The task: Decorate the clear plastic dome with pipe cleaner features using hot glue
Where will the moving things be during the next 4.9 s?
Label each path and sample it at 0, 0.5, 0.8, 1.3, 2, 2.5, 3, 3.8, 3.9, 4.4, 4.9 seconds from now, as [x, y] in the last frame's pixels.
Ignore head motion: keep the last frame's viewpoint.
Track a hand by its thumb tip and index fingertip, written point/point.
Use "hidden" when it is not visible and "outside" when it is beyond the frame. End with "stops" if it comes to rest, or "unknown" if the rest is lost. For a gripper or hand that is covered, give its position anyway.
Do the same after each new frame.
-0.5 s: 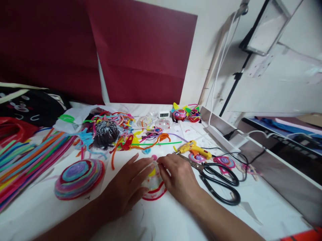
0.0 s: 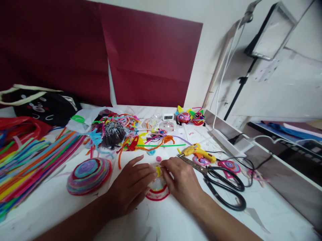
small blue and red pipe cleaner piece: hidden hidden hidden hidden hidden hidden [177, 145] [177, 147] [176, 149] [169, 156] [168, 157]
left hand: [147, 187]/[158, 178] [144, 165]/[153, 160] [159, 121]/[161, 123] unknown
right hand: [164, 169]/[160, 169] [167, 169]/[162, 172] [166, 172]/[160, 173] [165, 165]/[162, 167] [162, 166]/[161, 172] [172, 160]/[167, 160] [179, 147]/[177, 144] [180, 148]/[180, 148] [179, 149]/[179, 149] [170, 156]/[171, 161] [171, 154]/[170, 160]

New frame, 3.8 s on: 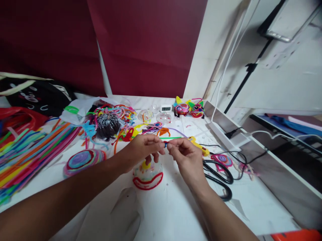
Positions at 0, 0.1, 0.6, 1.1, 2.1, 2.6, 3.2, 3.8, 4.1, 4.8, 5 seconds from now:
small blue and red pipe cleaner piece: [166, 144] [164, 146] [157, 153] [156, 153] [156, 159] [156, 159] [154, 156] [155, 156] [155, 155] [155, 154] [156, 152]
left hand: [166, 144]/[163, 149] [164, 146]/[162, 151] [156, 154]/[154, 160] [154, 153]/[151, 159] [155, 159]/[154, 165] [153, 159]/[152, 164] [154, 152]/[150, 161] [154, 155]/[152, 161] [154, 154]/[152, 160] [154, 154]/[151, 160] [153, 151]/[151, 160]
right hand: [168, 145]/[169, 145] [166, 146]/[167, 146] [158, 152]/[159, 157] [158, 151]/[158, 156] [159, 161]/[159, 164] [157, 159]/[159, 162] [156, 155]/[158, 160] [156, 158]/[158, 160] [155, 157]/[158, 158] [158, 156]/[158, 158] [159, 155]/[159, 157]

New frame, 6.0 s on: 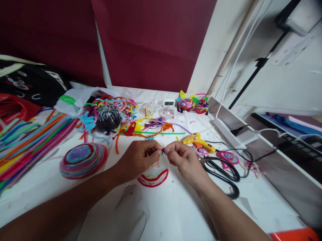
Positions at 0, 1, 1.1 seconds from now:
small blue and red pipe cleaner piece: [163, 151] [143, 146] [142, 146]
left hand: [162, 153]/[158, 159] [140, 145]/[138, 151] [139, 146]/[137, 151]
right hand: [164, 148]/[166, 155] [160, 171]/[154, 172] [156, 182]/[149, 185]

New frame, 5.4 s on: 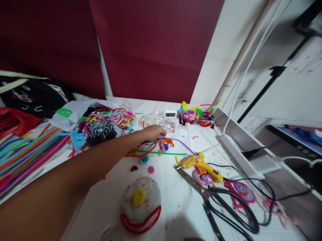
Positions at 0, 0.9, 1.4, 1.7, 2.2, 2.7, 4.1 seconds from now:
orange pipe cleaner triangle: [167, 141] [165, 131] [164, 137] [172, 161] [168, 201] [167, 216] [160, 236]
small purple pipe cleaner coil: hidden [163, 123] [163, 128] [170, 149] [162, 179] [156, 191] [149, 208]
left hand: [161, 135]/[165, 138] [164, 125]/[164, 124] [165, 127]/[165, 126] [173, 147]/[171, 145] [165, 186]/[162, 177] [153, 195]/[159, 198] [147, 214]/[133, 229]

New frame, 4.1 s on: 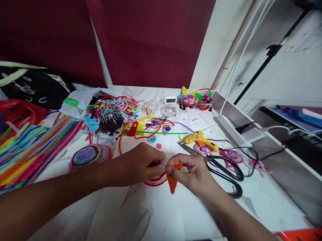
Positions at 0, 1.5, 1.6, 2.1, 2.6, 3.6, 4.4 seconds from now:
orange pipe cleaner triangle: [173, 178] [165, 176] [167, 173] [168, 170] [164, 164] [163, 167] hidden
small purple pipe cleaner coil: [163, 163] [169, 156] [170, 154] [175, 155] [176, 157] [175, 160] [171, 164]
left hand: [162, 166]/[154, 174] [173, 161]/[165, 164] [174, 160]/[166, 163] [170, 164]/[166, 168] [169, 164]/[165, 172] [169, 164]/[166, 173] [165, 170]/[164, 176]
right hand: [168, 171]/[167, 173] [167, 165]/[170, 161] [169, 164]/[172, 159] [171, 157]/[170, 156] [172, 158]/[173, 161] [173, 158]/[176, 162] [170, 162]/[171, 166]

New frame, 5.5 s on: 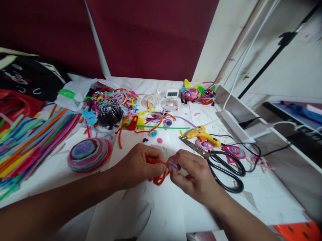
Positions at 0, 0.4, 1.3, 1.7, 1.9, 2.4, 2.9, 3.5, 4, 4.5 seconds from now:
orange pipe cleaner triangle: [156, 164] [154, 169] [163, 155] [167, 156] [168, 153] [166, 149] [169, 151] [174, 143] [174, 143] [174, 141]
small purple pipe cleaner coil: [173, 165] [172, 167] [178, 151] [180, 152] [181, 152] [184, 153] [186, 155] [189, 156] [192, 156] [188, 155]
left hand: [165, 169]/[162, 176] [160, 170]/[157, 182] [166, 148]/[166, 158] [170, 148]/[169, 151] [171, 147]/[170, 149] [169, 150]/[168, 153] [175, 152]/[173, 157] [179, 149]/[174, 155] [180, 151]/[172, 162] [180, 151]/[171, 161]
right hand: [172, 168]/[166, 170] [169, 169]/[166, 170] [179, 147]/[174, 149] [175, 150]/[174, 152] [170, 157]/[174, 156] [171, 153]/[174, 153] [173, 156]/[177, 156] [183, 151]/[182, 150] [177, 159]/[180, 153] [173, 156]/[179, 155]

